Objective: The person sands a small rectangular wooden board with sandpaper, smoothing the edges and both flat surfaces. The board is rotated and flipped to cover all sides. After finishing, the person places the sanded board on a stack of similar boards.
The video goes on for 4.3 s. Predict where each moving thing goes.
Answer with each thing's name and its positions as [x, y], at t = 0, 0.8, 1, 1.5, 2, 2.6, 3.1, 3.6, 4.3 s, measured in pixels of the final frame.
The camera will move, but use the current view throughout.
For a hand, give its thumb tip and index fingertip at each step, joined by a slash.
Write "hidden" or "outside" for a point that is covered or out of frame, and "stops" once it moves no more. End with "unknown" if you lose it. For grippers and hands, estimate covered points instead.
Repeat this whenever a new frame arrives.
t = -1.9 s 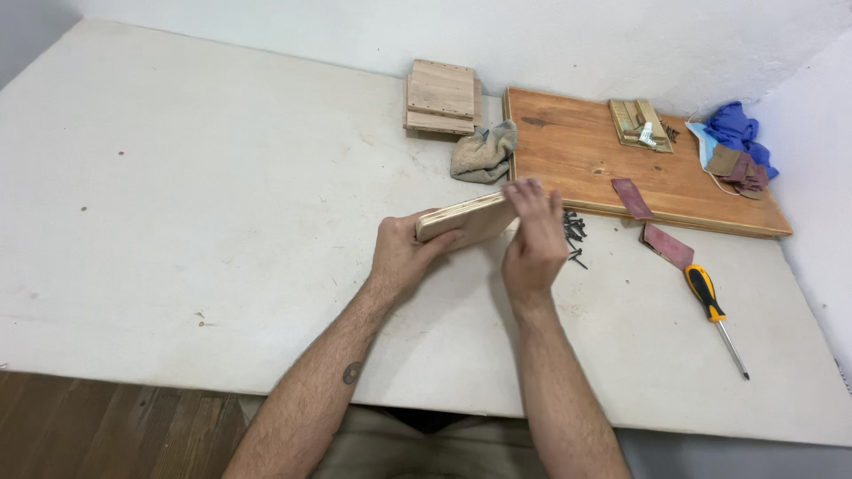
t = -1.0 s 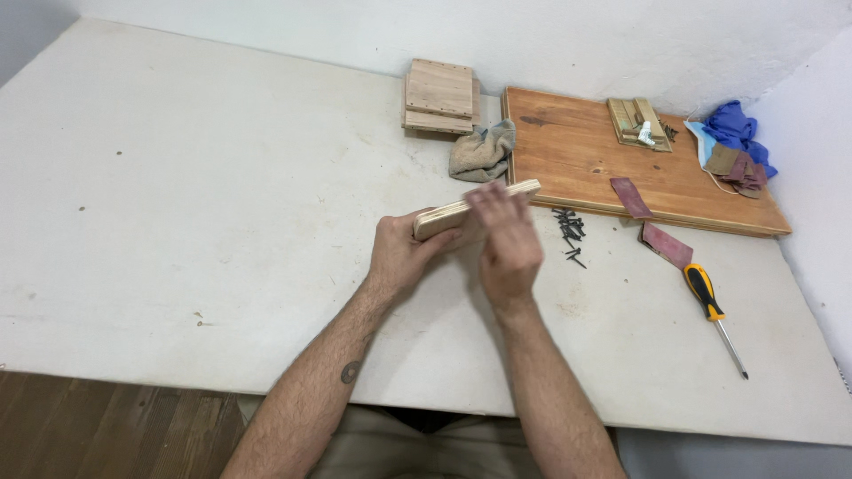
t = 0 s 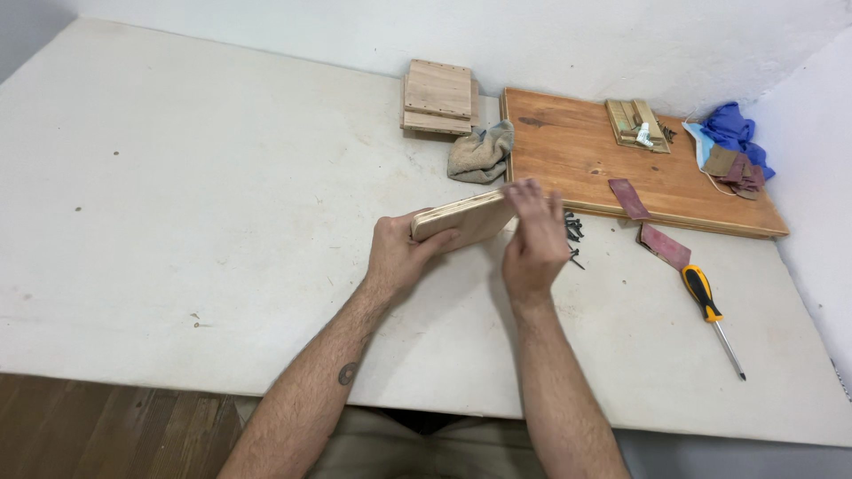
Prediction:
small rectangular plywood board: [471, 221] [486, 211] [463, 231] [451, 224] [485, 216] [446, 229] [470, 232] stops
small maroon sandpaper piece: [516, 189] [449, 204] [485, 194] [468, 197] [431, 217] [461, 201] [492, 191] [499, 189] [530, 187]
left hand: [456, 233]/[450, 221] [447, 236]/[435, 246] [454, 233]/[440, 244] [451, 231]/[434, 248] [443, 230]/[432, 245] [452, 236]/[439, 244] stops
right hand: [521, 205]/[509, 186] [446, 227]/[432, 211] [482, 219]/[470, 202] [466, 219]/[451, 205] [430, 236]/[415, 225] [463, 223]/[448, 208] [496, 209]/[481, 197] [502, 208]/[486, 193] [531, 207]/[523, 187]

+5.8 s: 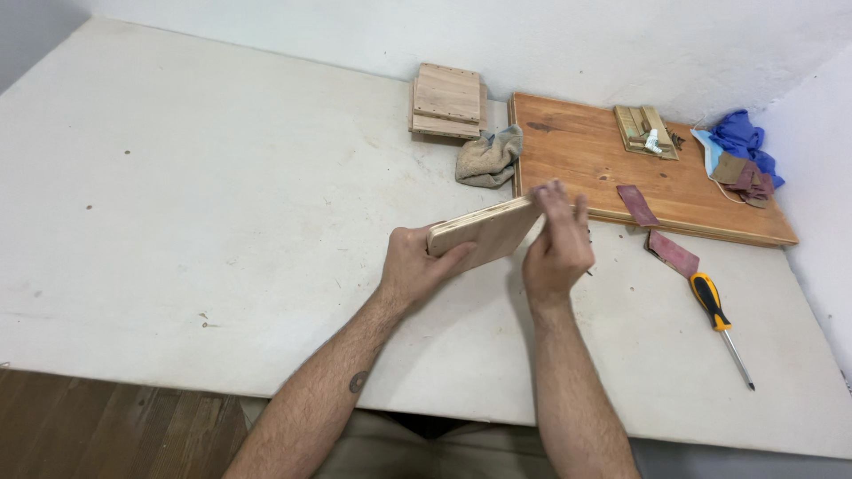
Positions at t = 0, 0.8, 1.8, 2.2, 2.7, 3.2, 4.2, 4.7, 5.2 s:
small rectangular plywood board: [487, 233] [495, 230] [500, 224] [494, 227] [493, 230] [499, 226] [503, 221] [465, 233] [483, 239]
small maroon sandpaper piece: [545, 193] [432, 235] [443, 227] [438, 229] [437, 231] [441, 229] [454, 221] [480, 209] [510, 202]
right hand: [551, 207]/[539, 191] [431, 253]/[415, 245] [444, 246]/[429, 238] [433, 248]/[421, 240] [433, 250]/[419, 244] [442, 248]/[429, 239] [460, 242]/[438, 233] [487, 228]/[470, 217] [514, 217]/[499, 203]

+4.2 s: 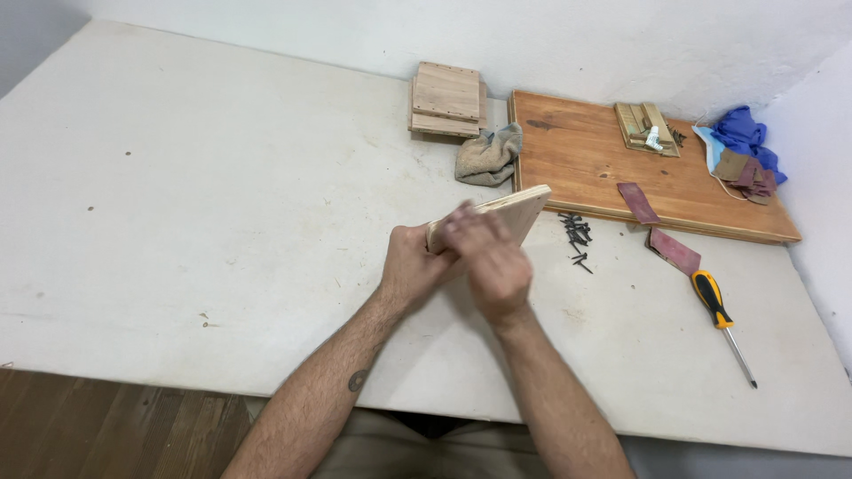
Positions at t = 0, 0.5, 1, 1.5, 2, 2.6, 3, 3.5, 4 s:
small rectangular plywood board: [506, 218] [467, 230] [486, 236] [483, 234] [477, 236] [498, 228] [507, 222] [498, 231] [503, 228]
small maroon sandpaper piece: [457, 218] [482, 206] [513, 199] [534, 193] [517, 192] [437, 220] [454, 210] [435, 224] [447, 228]
left hand: [460, 241]/[445, 253] [466, 241]/[453, 245] [469, 244]/[454, 249] [467, 237]/[454, 239] [469, 232]/[455, 232] [453, 235]/[444, 229] [462, 246]/[449, 234] [451, 247]/[446, 241] [465, 249]/[453, 242]
right hand: [463, 238]/[441, 230] [490, 225]/[472, 214] [517, 214]/[502, 200] [533, 211]/[524, 195] [512, 209]/[505, 193] [435, 235]/[424, 224] [448, 224]/[437, 215] [425, 242]/[417, 236] [446, 236]/[435, 235]

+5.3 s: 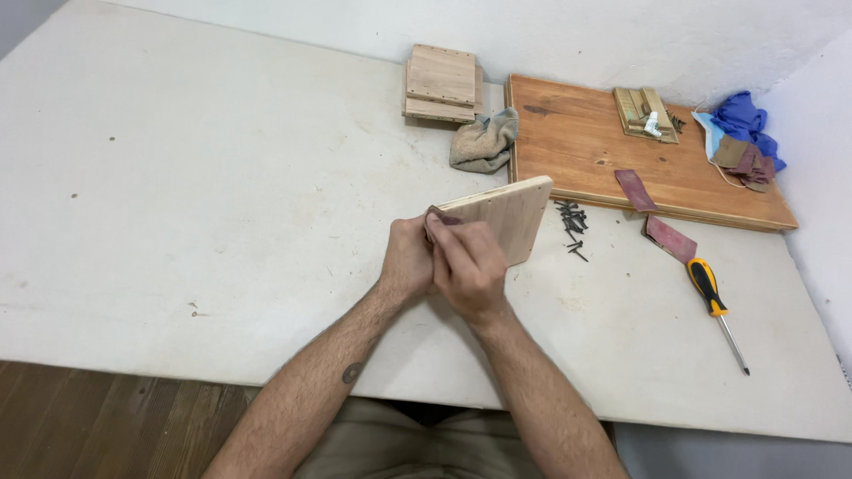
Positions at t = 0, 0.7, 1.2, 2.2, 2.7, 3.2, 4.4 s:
small rectangular plywood board: [498, 221] [490, 232] [479, 231] [467, 209] [460, 216] stops
small maroon sandpaper piece: [438, 218] [556, 186] [524, 191] [527, 198] [446, 233] [454, 222] [490, 207]
left hand: [457, 235]/[447, 231] [472, 244]/[455, 231] [472, 239]/[453, 226] [440, 221]/[445, 199] [427, 233]/[443, 209] stops
right hand: [436, 229]/[424, 217] [558, 190]/[559, 173] [522, 194]/[522, 176] [534, 199]/[529, 185] [445, 250]/[431, 242] [453, 242]/[439, 234] [494, 222]/[481, 209]

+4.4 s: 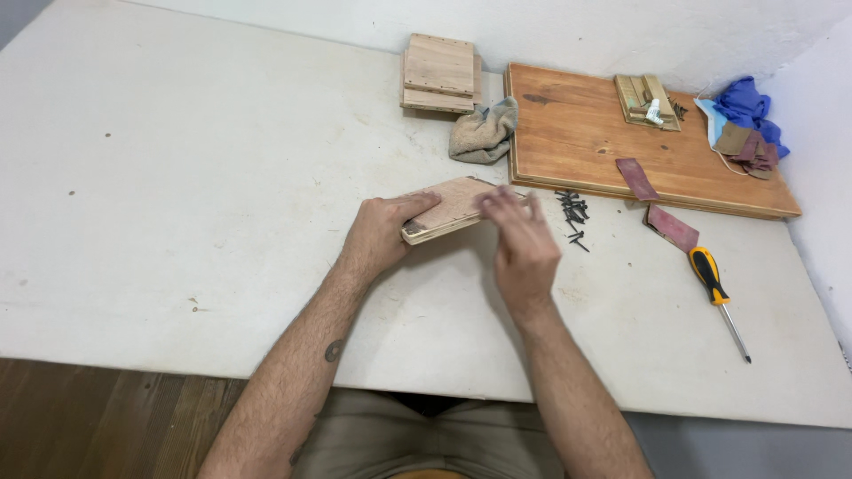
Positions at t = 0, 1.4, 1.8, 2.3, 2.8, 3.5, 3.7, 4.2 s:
small rectangular plywood board: [458, 206] [462, 201] [441, 180] [416, 180] [414, 181] [419, 179] [420, 181] [427, 185]
small maroon sandpaper piece: [490, 200] [448, 211] [462, 214] [434, 237] [479, 200] [432, 240] [473, 217] [419, 257]
left hand: [428, 221]/[443, 199] [430, 221]/[442, 197] [431, 211]/[421, 202] [406, 164]/[378, 179] [401, 165]/[378, 179] [390, 169]/[381, 179] [390, 168]/[383, 178] [396, 173]/[385, 179]
right hand: [494, 215]/[481, 201] [448, 233]/[432, 222] [464, 234]/[452, 224] [433, 267]/[419, 257] [479, 219]/[469, 209] [431, 267]/[421, 260] [462, 238]/[454, 229] [420, 286]/[409, 283]

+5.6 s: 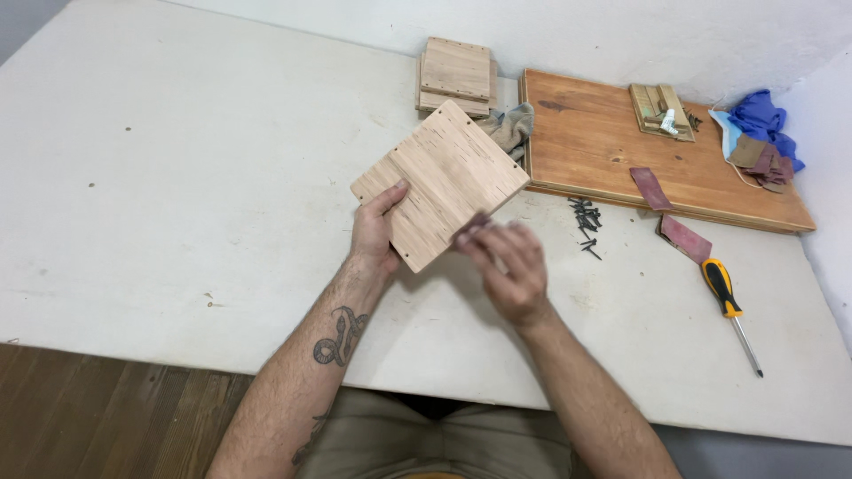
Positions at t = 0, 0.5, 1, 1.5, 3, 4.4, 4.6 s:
small rectangular plywood board: [439, 185] [441, 187] [429, 197] [463, 253] [484, 217] [492, 221] [498, 219]
small maroon sandpaper piece: [473, 228] [504, 207] [525, 216] [496, 224] [506, 197] [515, 197] [538, 185]
left hand: [408, 172]/[398, 182] [409, 172]/[399, 182] [420, 179]/[402, 187] [461, 217]/[443, 221] [477, 237]/[479, 215] stops
right hand: [467, 249]/[458, 242] [501, 222]/[489, 216] [539, 213]/[537, 206] [503, 221]/[505, 205] [503, 225]/[492, 200] [513, 213]/[503, 191] [528, 210]/[517, 186]

